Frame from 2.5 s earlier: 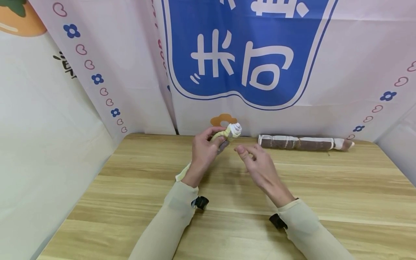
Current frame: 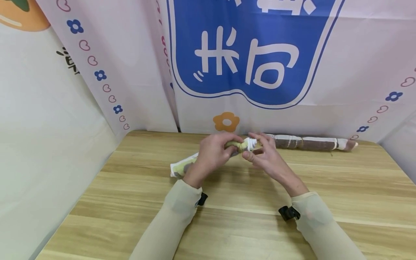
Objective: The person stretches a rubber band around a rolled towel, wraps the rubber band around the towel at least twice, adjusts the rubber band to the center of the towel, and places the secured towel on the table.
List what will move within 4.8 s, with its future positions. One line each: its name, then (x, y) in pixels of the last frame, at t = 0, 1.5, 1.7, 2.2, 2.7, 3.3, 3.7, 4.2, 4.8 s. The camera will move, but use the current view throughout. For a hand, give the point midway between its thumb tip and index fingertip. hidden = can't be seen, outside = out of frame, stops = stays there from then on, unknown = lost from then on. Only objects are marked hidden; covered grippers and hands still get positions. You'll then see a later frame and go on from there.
yellow rubber band: (244, 146) (246, 153) (247, 153) (246, 147) (243, 142) (238, 141) (238, 140) (242, 138) (243, 139)
left hand: (235, 145) (237, 147) (237, 145) (233, 139) (231, 136) (230, 135) (229, 135) (233, 137) (235, 138)
right hand: (240, 141) (238, 150) (238, 150) (242, 147) (240, 150) (234, 151) (233, 150) (240, 143) (241, 143)

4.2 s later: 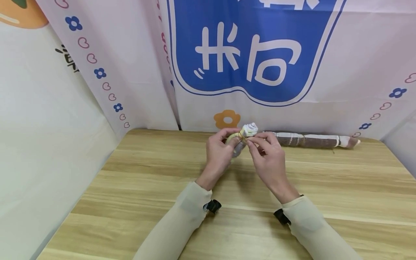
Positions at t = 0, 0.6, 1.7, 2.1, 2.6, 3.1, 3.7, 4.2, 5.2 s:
rolled yellow and gray towel: (235, 149) (236, 151) (234, 150) (234, 157) (234, 158) (237, 161) (239, 167) (246, 166) (242, 183)
yellow rubber band: (243, 136) (245, 137) (242, 137) (252, 132) (251, 135) (255, 135) (253, 139) (256, 135) (246, 146)
left hand: (234, 135) (236, 136) (234, 136) (236, 132) (237, 139) (241, 136) (243, 143) (244, 141) (239, 136)
right hand: (242, 142) (243, 141) (236, 149) (246, 141) (247, 141) (249, 139) (249, 142) (251, 138) (242, 153)

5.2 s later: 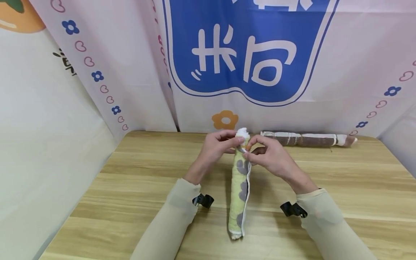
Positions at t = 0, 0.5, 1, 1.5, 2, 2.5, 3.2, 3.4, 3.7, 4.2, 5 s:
rolled yellow and gray towel: (240, 183) (251, 178) (248, 178) (242, 181) (248, 186) (250, 177) (254, 175) (253, 175) (253, 178) (257, 173) (252, 177)
yellow rubber band: (244, 147) (240, 145) (235, 145) (235, 146) (236, 146) (240, 145) (238, 148) (238, 149) (238, 148) (241, 144) (238, 149)
left hand: (236, 137) (229, 135) (224, 133) (226, 133) (228, 135) (232, 137) (228, 138) stops
right hand: (240, 153) (239, 149) (231, 152) (228, 154) (232, 156) (236, 151) (235, 152) (237, 154) (233, 154) (235, 151) (235, 155)

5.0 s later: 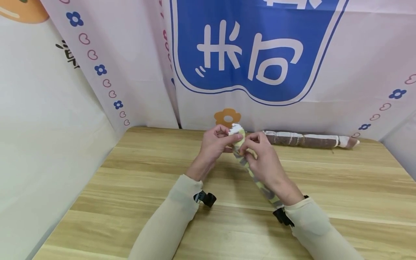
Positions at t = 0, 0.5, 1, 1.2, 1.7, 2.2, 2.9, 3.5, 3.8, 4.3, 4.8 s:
rolled yellow and gray towel: (254, 176) (256, 177) (245, 174) (247, 173) (247, 171) (249, 174) (251, 161) (244, 167) (248, 166) (244, 162) (241, 163)
yellow rubber band: (240, 147) (245, 148) (242, 148) (241, 149) (243, 146) (242, 149) (246, 140) (245, 142) (241, 145) (240, 144) (242, 141)
left hand: (230, 135) (232, 133) (229, 135) (229, 135) (230, 134) (230, 133) (227, 126) (235, 132) (232, 131) (230, 131) (233, 132)

